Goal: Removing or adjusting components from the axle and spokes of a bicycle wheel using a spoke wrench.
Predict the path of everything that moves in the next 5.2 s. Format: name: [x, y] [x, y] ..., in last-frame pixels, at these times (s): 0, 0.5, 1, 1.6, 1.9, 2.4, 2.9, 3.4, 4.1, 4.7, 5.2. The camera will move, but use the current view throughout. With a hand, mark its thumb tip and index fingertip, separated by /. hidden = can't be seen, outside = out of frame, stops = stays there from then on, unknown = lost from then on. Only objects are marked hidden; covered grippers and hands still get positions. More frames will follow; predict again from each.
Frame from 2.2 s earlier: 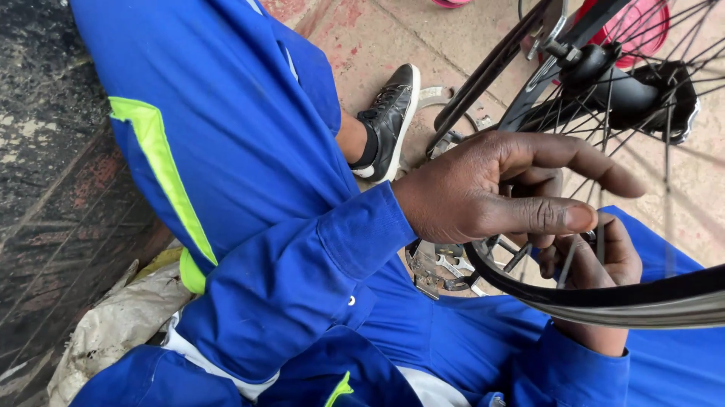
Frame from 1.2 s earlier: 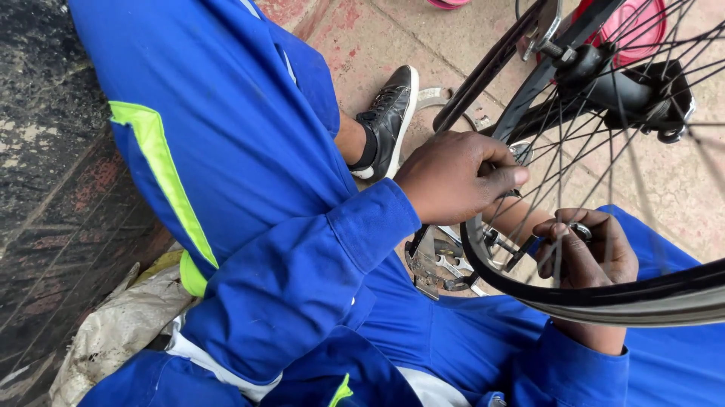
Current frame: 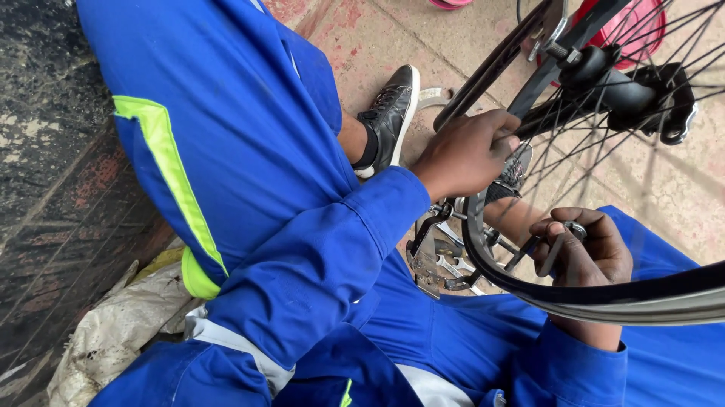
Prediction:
ring-shaped metal spoke wrench: [572, 231] [572, 231] [570, 230] [571, 229] [572, 229] [566, 228] [556, 217] [519, 233] [515, 235] [504, 226] [499, 224]
left hand: [508, 145]/[511, 126] [505, 154]/[511, 129] [518, 160]/[508, 132] [492, 156]/[509, 148] [489, 154]/[502, 136] [499, 163]/[508, 154] [499, 186]/[504, 182] [505, 195]/[506, 187] [520, 208]/[508, 180] [513, 205]/[506, 179] [514, 200]/[508, 189]
right hand: [561, 226]/[563, 214] [558, 227]/[563, 220] [559, 224]/[563, 214] [559, 223]/[565, 216] [563, 224]/[568, 213] [559, 231]/[566, 213] [560, 215]/[558, 192] [524, 228]/[529, 214] [522, 232]/[524, 213] [518, 234]/[516, 205] [483, 242]/[504, 211]

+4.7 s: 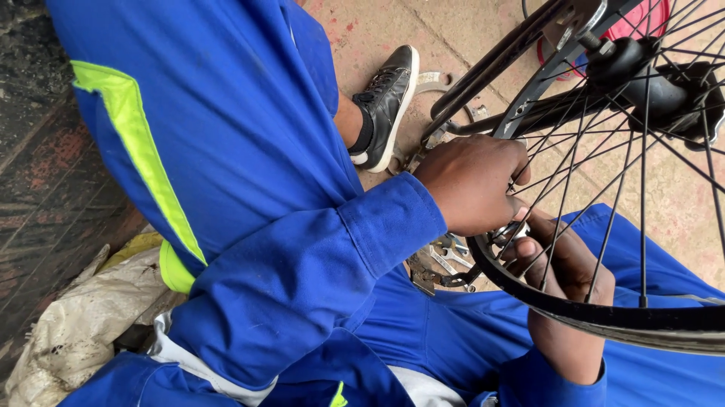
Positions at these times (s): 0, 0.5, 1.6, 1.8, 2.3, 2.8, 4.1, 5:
ring-shaped metal spoke wrench: [509, 232] [505, 230] [508, 236] [512, 238] [522, 243] [517, 234] [496, 232] [506, 238]
left hand: [518, 209]/[512, 181] [520, 204]/[514, 192] [488, 240]/[516, 196] [493, 244]/[518, 202] [504, 244]/[510, 194] [511, 207]/[511, 185] [504, 221]/[516, 208] [503, 235]/[499, 213]
right hand: [524, 242]/[522, 210] [487, 248]/[510, 216] [506, 253]/[527, 228] [511, 256]/[528, 232] [507, 253]/[536, 216] [538, 243]/[544, 226] [508, 239]/[513, 212] [519, 247]/[537, 220]

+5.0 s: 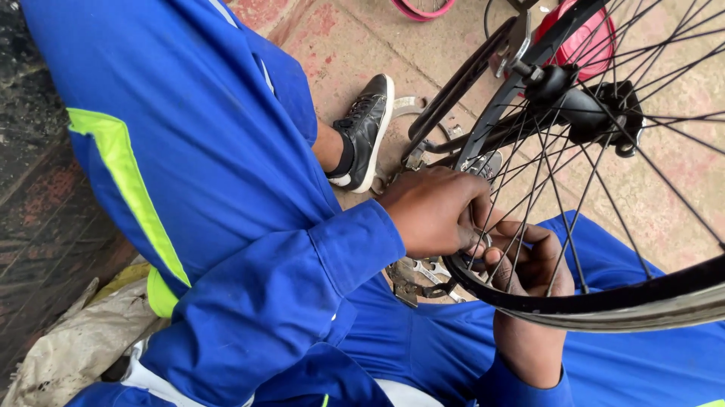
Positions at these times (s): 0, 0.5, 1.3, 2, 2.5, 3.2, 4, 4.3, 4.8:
ring-shaped metal spoke wrench: [479, 246] [478, 249] [502, 247] stops
left hand: [476, 244]/[471, 224] [476, 223]/[472, 193] [473, 214]/[479, 215] [473, 196]/[475, 195] [457, 185]/[480, 179] [461, 176]/[469, 167] [474, 198]/[472, 184] [470, 198]/[474, 201] [534, 239]/[534, 237]
right hand: [490, 254]/[506, 228] [502, 262]/[518, 231] [531, 247]/[531, 237] [523, 245]/[526, 238] [524, 244]/[523, 240] [525, 242]/[526, 234] [524, 247]/[528, 236] [523, 246]/[526, 237] [530, 245]/[528, 237]

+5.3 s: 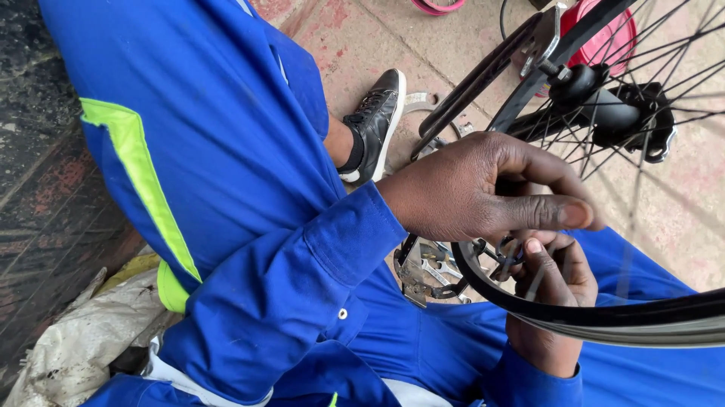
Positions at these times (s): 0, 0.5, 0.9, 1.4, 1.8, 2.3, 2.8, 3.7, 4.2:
ring-shaped metal spoke wrench: [512, 249] [514, 248] [512, 249] [519, 249] [519, 248] [517, 251] [520, 250] [493, 240] [490, 238]
left hand: [576, 226]/[591, 223] [493, 208]/[490, 200] [480, 161]/[486, 161] [495, 152]/[495, 140] [529, 161]/[510, 149] [535, 174]/[518, 175] [495, 174]/[510, 169] [513, 199]/[530, 195] [512, 198]/[526, 190]
right hand: [540, 244]/[536, 242] [542, 245]/[542, 241] [538, 245]/[539, 240] [542, 244]/[540, 242] [542, 246]/[540, 240] [546, 244]/[543, 241] [547, 243]/[543, 240] [498, 249]/[509, 228] [500, 244]/[506, 223]

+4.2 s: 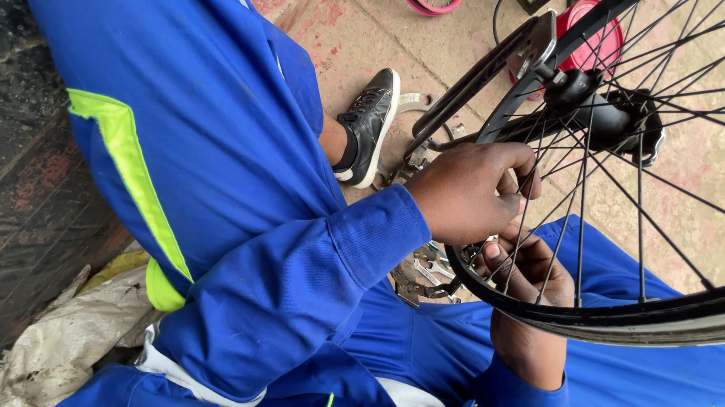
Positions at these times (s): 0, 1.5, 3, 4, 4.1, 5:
ring-shaped metal spoke wrench: [485, 243] [482, 246] [483, 256] [501, 246] stops
left hand: [509, 204]/[522, 197] [508, 205]/[523, 200] [520, 213]/[529, 208] [499, 212]/[495, 182] [499, 199]/[491, 176] [492, 190]/[485, 173]
right hand: [495, 249]/[500, 229] [491, 250]/[500, 235] [497, 267]/[520, 247] [518, 248]/[526, 241] [516, 246]/[526, 233] [520, 246]/[528, 230]

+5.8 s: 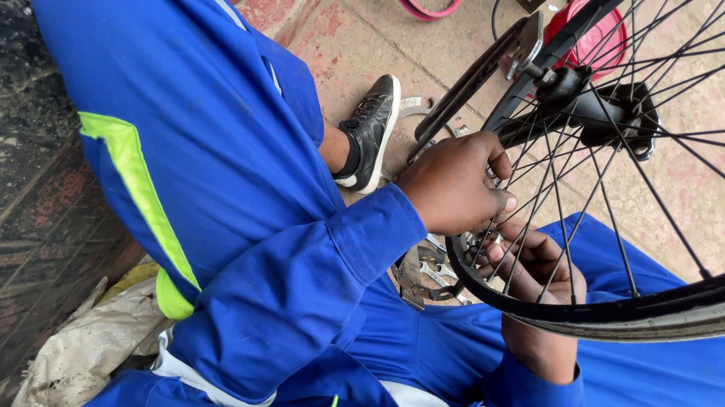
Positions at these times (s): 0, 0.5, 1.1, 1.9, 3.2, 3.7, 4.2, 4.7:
ring-shaped metal spoke wrench: [487, 241] [480, 241] [478, 244] [479, 245] [487, 253] [518, 238] [512, 238] [502, 243]
left hand: [504, 202]/[495, 181] [502, 203]/[494, 180] [503, 203]/[493, 180] [506, 208]/[495, 181] [483, 239]/[484, 224] [482, 202]/[484, 198] [490, 210]/[491, 207] [486, 192]/[484, 194]
right hand: [498, 254]/[505, 228] [491, 251]/[496, 227] [494, 247]/[498, 241] [475, 270]/[486, 236] [486, 271]/[494, 240] [526, 248]/[532, 222] [522, 246]/[528, 222] [507, 247]/[519, 227]

